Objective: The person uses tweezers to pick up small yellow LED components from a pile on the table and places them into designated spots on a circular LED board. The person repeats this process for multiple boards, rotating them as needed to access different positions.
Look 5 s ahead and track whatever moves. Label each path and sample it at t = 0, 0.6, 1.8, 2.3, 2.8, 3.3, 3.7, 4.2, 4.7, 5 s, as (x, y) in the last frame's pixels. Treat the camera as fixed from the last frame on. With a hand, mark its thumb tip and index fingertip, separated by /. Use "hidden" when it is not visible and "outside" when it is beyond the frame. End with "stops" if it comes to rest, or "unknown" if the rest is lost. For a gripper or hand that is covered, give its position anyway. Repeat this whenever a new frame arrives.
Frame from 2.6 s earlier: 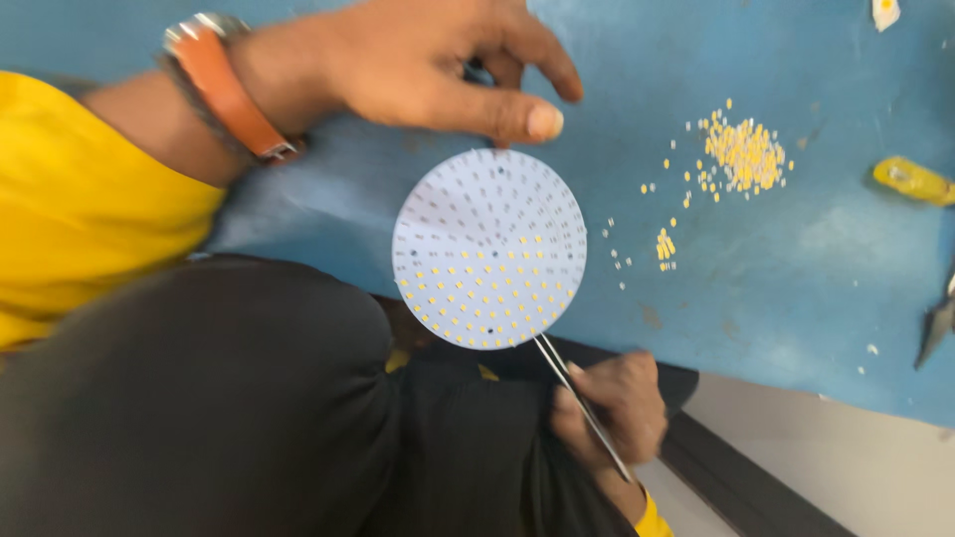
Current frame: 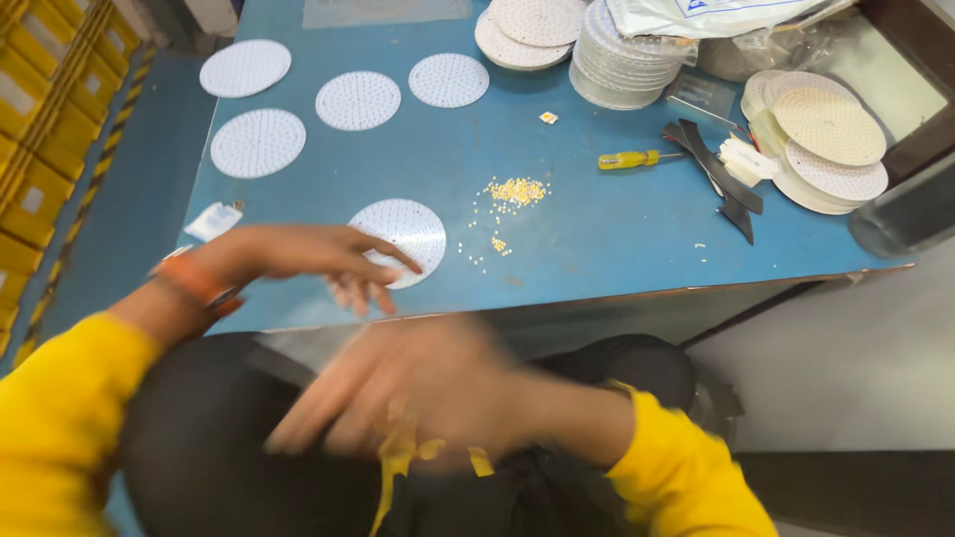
metal tweezers: hidden hidden (542, 346) (555, 233) (472, 211) (529, 289) (604, 153) (587, 196) (558, 301) (557, 314)
round white board partly filled with yellow LEDs: (397, 243) (397, 243) (397, 243) (397, 243) (397, 243) (397, 243) (397, 243) (397, 243) (389, 266) (386, 261)
pile of small yellow LEDs: (516, 192) (516, 192) (516, 192) (535, 199) (531, 250) stops
left hand: (393, 276)/(412, 274) (483, 287)/(491, 268) (359, 202)/(361, 192) (373, 223)/(375, 195) (381, 243)/(383, 208) (390, 249)/(392, 220) (389, 248)/(391, 221) (395, 247)/(398, 213) (405, 230)/(406, 210) (404, 251)/(412, 218)
right hand: (393, 384)/(365, 365) (236, 488)/(199, 472) (521, 355)/(513, 351) (520, 220)/(516, 218) (457, 208)/(466, 193) (517, 312)/(510, 285) (572, 136)/(563, 142) (585, 193)/(566, 191) (546, 302)/(545, 290) (539, 313)/(542, 303)

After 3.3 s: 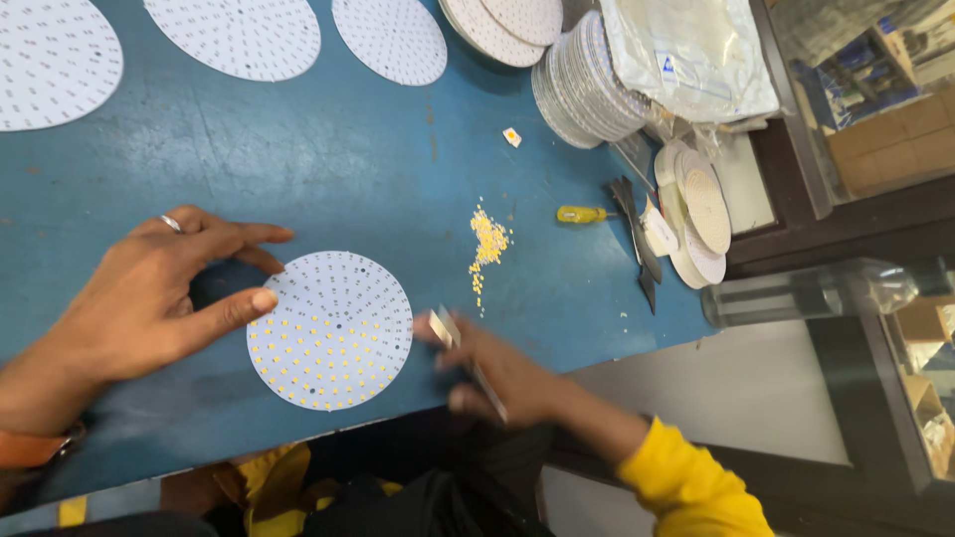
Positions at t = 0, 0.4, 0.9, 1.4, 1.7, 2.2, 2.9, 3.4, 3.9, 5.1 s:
metal tweezers: (472, 365) (568, 206) (557, 267) (499, 378) (499, 397) (493, 371) (504, 364) (457, 424) (471, 420) (476, 407)
round white board partly filled with yellow LEDs: (330, 330) (330, 330) (330, 330) (303, 359) (301, 355) (298, 370) (297, 379) stops
left hand: (282, 301)/(279, 240) (277, 294)/(277, 240) (294, 301)/(295, 233) (319, 281)/(308, 230) (318, 319)/(321, 250) (318, 339)/(325, 269) (313, 325)/(320, 263) (314, 312)/(315, 259) (306, 320)/(309, 266) (308, 319)/(310, 267)
right hand: (453, 391)/(449, 357) (541, 175)/(522, 171) (559, 265)/(529, 248) (486, 377)/(481, 357) (475, 390)/(479, 377) (469, 358)/(479, 349) (477, 355)/(480, 345) (430, 412)/(446, 403) (442, 405)/(451, 389) (449, 402)/(456, 388)

